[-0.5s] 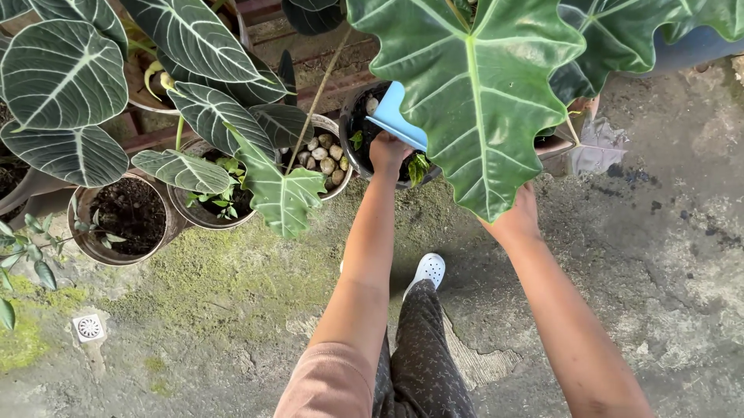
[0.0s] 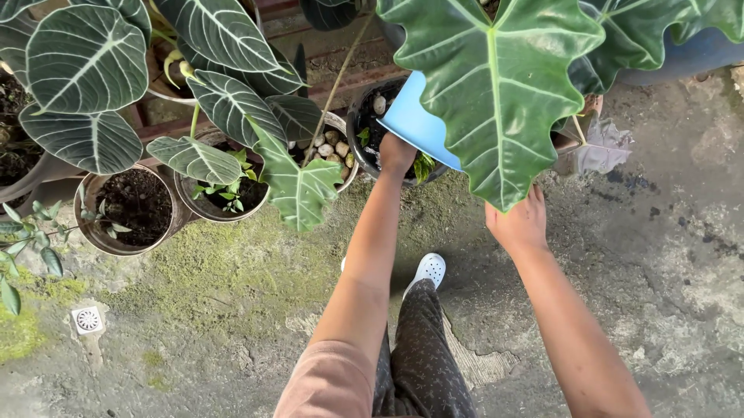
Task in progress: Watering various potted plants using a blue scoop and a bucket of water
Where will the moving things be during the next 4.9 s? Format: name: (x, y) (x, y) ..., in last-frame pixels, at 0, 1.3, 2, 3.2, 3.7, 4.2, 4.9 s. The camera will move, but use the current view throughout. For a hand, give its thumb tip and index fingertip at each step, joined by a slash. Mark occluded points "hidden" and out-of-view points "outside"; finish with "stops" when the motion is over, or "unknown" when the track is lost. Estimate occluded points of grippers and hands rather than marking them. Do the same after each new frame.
blue plastic water scoop: (421, 122) (665, 189) outside outside outside outside outside
left hand: (402, 139)/(405, 140) (432, 171)/(428, 177) outside/(738, 122) outside outside outside outside
right hand: (493, 193)/(501, 185) (686, 310)/(686, 285) outside outside outside outside outside

